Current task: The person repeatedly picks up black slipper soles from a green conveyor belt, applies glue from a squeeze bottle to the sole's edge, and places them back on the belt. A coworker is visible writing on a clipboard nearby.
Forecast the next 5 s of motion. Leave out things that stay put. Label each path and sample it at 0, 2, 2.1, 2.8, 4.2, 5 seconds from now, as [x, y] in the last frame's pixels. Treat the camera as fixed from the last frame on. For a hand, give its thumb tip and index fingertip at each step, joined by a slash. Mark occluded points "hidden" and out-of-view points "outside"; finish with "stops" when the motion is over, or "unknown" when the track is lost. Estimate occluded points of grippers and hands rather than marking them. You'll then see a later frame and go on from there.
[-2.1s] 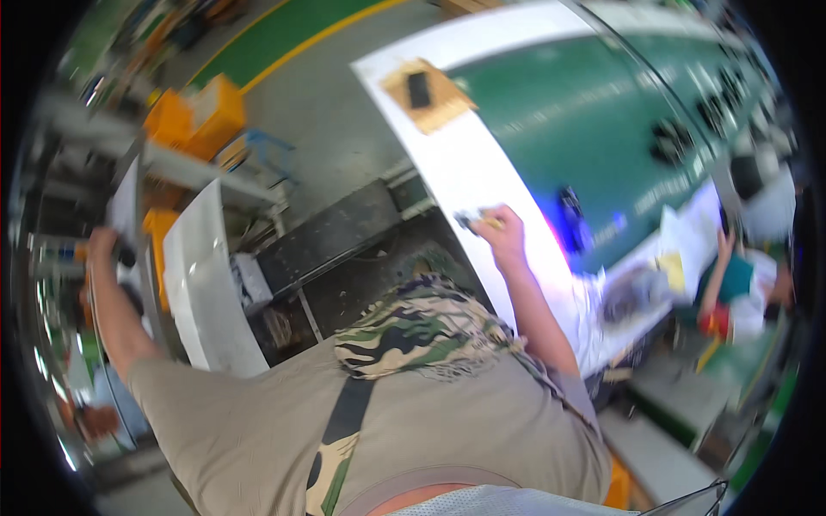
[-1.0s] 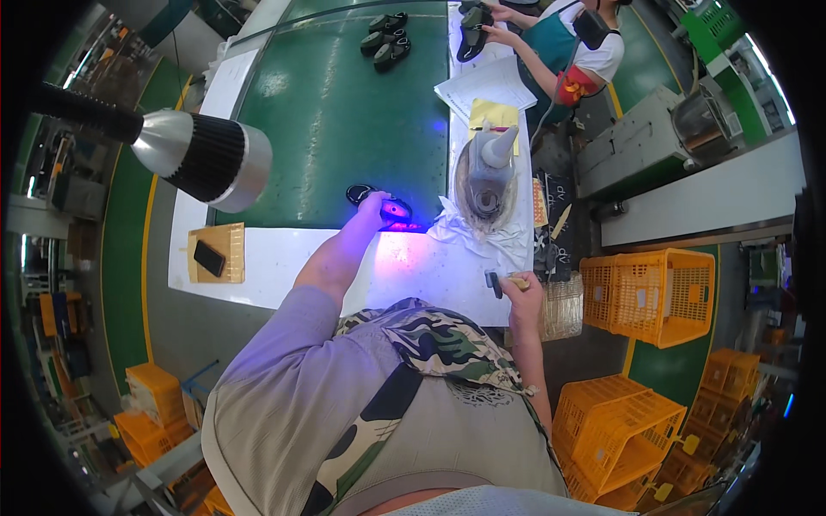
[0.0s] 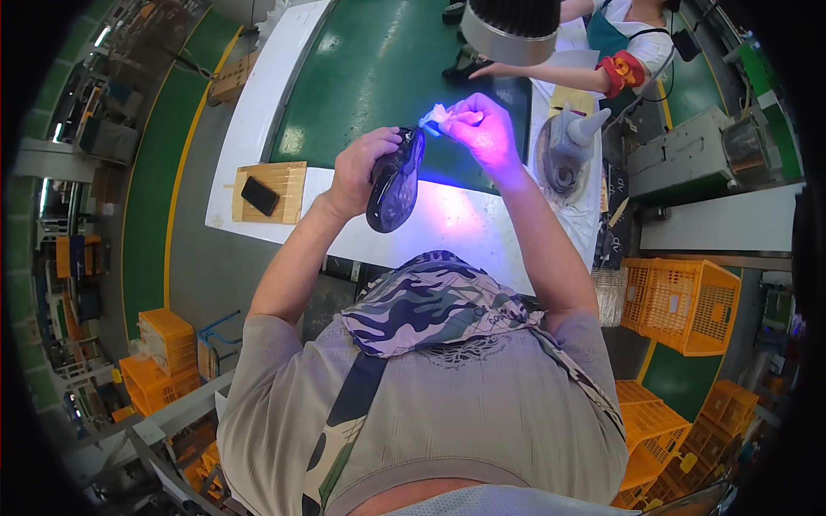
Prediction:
small glue brush: [441, 119] [466, 150] [466, 152] [449, 175] [471, 188] [426, 202]
glossy black shoe on a last: [395, 181] [433, 192] [431, 189] [420, 184] [431, 205] [298, 324]
left hand: [403, 168]/[395, 144] [427, 206]/[441, 180] [427, 201]/[441, 178] [415, 171]/[430, 165] [404, 196]/[438, 191] [296, 312]/[279, 281]
right hand: [445, 124]/[457, 121] [468, 156]/[483, 151] [467, 158]/[481, 153] [452, 178]/[465, 173] [476, 194]/[488, 185] [429, 201]/[434, 191]

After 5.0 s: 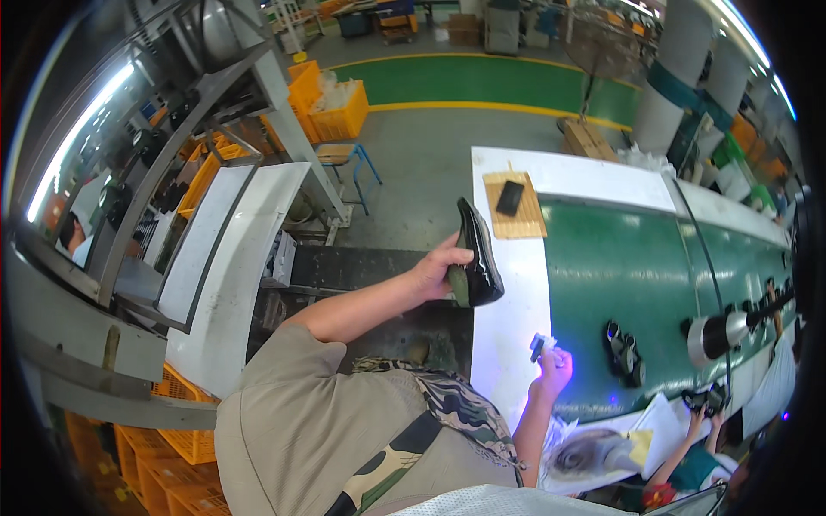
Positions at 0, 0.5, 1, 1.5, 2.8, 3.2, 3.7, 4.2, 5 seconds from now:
small glue brush: [543, 347] [510, 319] [512, 316] [560, 426] [572, 455] [570, 458] [566, 462] [560, 470] [553, 479]
glossy black shoe on a last: [475, 258] [276, 15] [195, 42] hidden hidden hidden hidden hidden hidden
left hand: [470, 253]/[484, 235] [279, 20]/[271, 9] [208, 45]/[201, 45] [319, 33]/[318, 19] [443, 365]/[453, 348] [467, 352]/[478, 336] [493, 346]/[506, 336] [552, 349]/[550, 344] [610, 341]/[593, 351]
right hand: [544, 349]/[553, 352] [515, 316]/[524, 319] [518, 315]/[525, 318] [563, 427]/[564, 432] [571, 459]/[574, 460] [569, 464]/[571, 463] [560, 466]/[563, 467] [560, 470]/[558, 474] [556, 479]/[553, 483]

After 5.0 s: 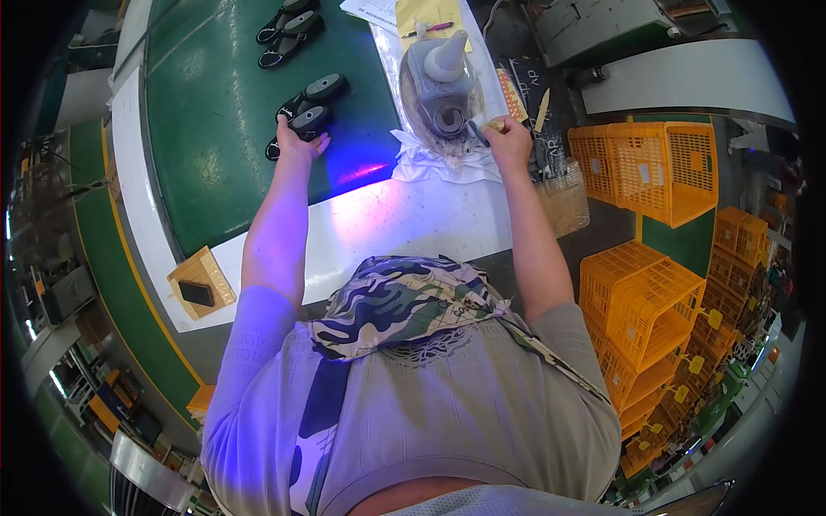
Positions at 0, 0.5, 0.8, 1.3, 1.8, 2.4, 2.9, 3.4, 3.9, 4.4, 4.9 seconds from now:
small glue brush: [483, 130] [478, 127] [481, 125] [477, 120] [455, 130] [352, 183] [297, 216] [304, 207] [319, 237] [309, 227] [307, 226]
glossy black shoe on a last: [298, 132] [302, 144] [292, 183] [294, 232] [298, 245] [300, 306] [287, 336] [307, 335] [311, 302] [310, 270] [322, 313]
left hand: [283, 114]/[304, 122] [302, 145]/[305, 138] [285, 186]/[295, 164] [290, 227]/[297, 202] [299, 232]/[299, 208] [317, 248]/[290, 246] [297, 270]/[267, 276] [309, 267]/[284, 274] [314, 251]/[287, 248] [336, 269]/[310, 236] [339, 295]/[328, 254]
right hand: [482, 129]/[489, 127] [477, 129]/[483, 125] [483, 130]/[488, 127] [480, 125]/[483, 120] [460, 139]/[460, 135] [360, 184]/[368, 171] [307, 216]/[306, 203] [313, 207]/[315, 191] [332, 241]/[332, 223] [324, 231]/[331, 214] [319, 228]/[325, 213]

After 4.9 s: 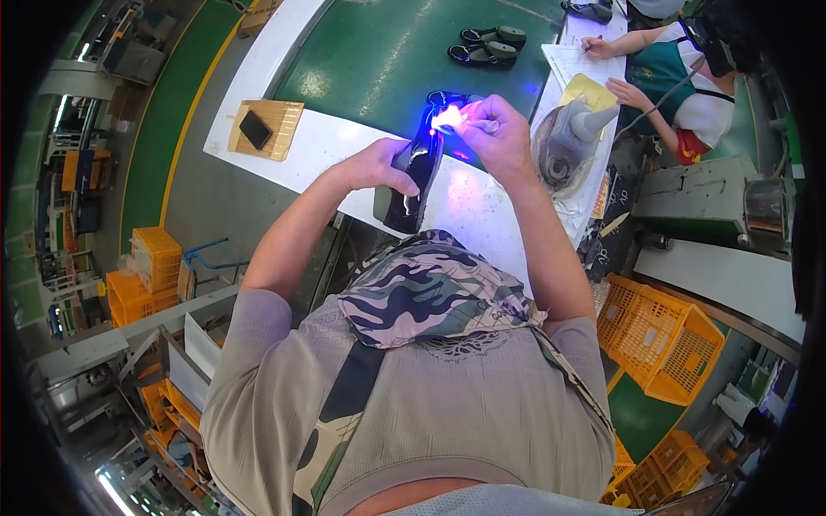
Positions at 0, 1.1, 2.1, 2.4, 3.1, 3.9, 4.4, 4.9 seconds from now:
small glue brush: [453, 119] [430, 196] [342, 223] [331, 197] [329, 212] [505, 198] [525, 238] [500, 182]
glossy black shoe on a last: [413, 174] [402, 203] [333, 245] [275, 272] [244, 441] hidden hidden hidden
glossy black shoe on a last: [452, 99] [452, 99] [452, 99] [452, 99] [452, 99] [456, 127] [459, 132] [398, 155]
left hand: [413, 192]/[427, 164] [397, 181]/[412, 186] [317, 233]/[342, 230] [253, 271]/[269, 252] [230, 434]/[233, 437] [447, 157]/[447, 125] [465, 135]/[463, 120] [386, 160]/[412, 157]
right hand: [459, 128]/[472, 123] [438, 199]/[444, 186] [358, 216]/[359, 207] [339, 199]/[341, 188] [336, 215]/[337, 203] [508, 204]/[520, 204] [525, 241]/[536, 247] [500, 185]/[511, 187]

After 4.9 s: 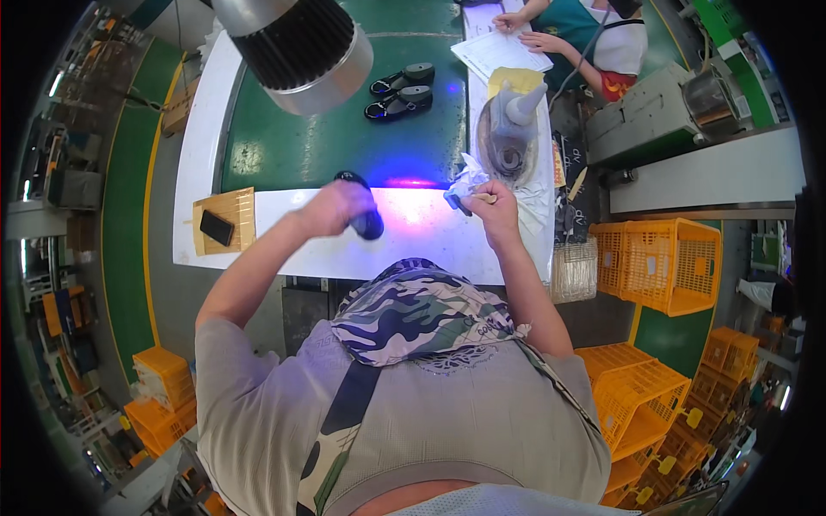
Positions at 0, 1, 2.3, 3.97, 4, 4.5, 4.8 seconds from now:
small glue brush: [463, 197] [463, 192] [400, 181] [385, 214] [385, 215] [407, 245] [410, 254]
glossy black shoe on a last: [359, 205] [327, 218] [377, 217] [363, 226] [364, 227] [378, 248] [372, 262]
left hand: [352, 217]/[375, 205] [326, 228]/[333, 210] [385, 219]/[373, 192] [355, 219]/[371, 208] [356, 219]/[371, 210] [359, 242]/[377, 230] [350, 264]/[374, 251]
right hand: [465, 200]/[475, 198] [462, 193]/[469, 192] [404, 180]/[410, 170] [389, 215]/[397, 202] [391, 217]/[398, 205] [418, 245]/[425, 233] [421, 254]/[428, 243]

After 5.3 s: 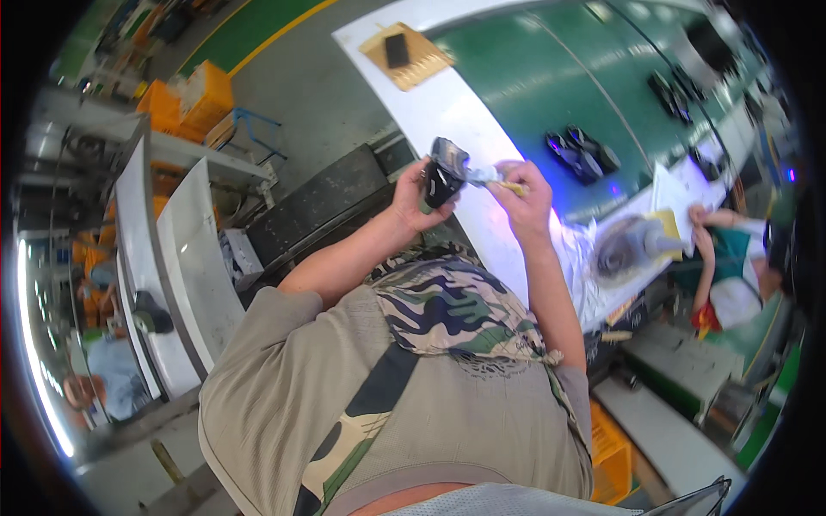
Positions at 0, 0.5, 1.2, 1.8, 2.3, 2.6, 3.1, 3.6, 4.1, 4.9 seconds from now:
small glue brush: [488, 177] [459, 169] [506, 195] [564, 269] [546, 313] [563, 286] [609, 169] [585, 136] [594, 148] [592, 146]
glossy black shoe on a last: [441, 175] [219, 122] [156, 158] hidden hidden hidden hidden hidden hidden hidden
glossy black shoe on a last: [572, 157] [572, 157] [572, 157] [564, 171] [549, 162] [550, 142] [534, 124] [518, 142] [537, 150] [532, 156]
left hand: [424, 155]/[454, 167] [207, 128]/[216, 116] [191, 141]/[175, 138] [580, 187]/[562, 182] [574, 165]/[570, 174] [545, 152]/[554, 155] [546, 141]/[564, 114] [543, 135]/[557, 114] [544, 151]/[566, 132] [529, 164]/[552, 155]
right hand: [491, 187]/[507, 185] [461, 172]/[474, 168] [506, 198]/[518, 197] [566, 268]/[571, 276] [548, 315]/[549, 324] [564, 288]/[568, 297] [610, 174]/[617, 180] [588, 138]/[595, 144] [595, 152]/[603, 161] [593, 152]/[602, 160]

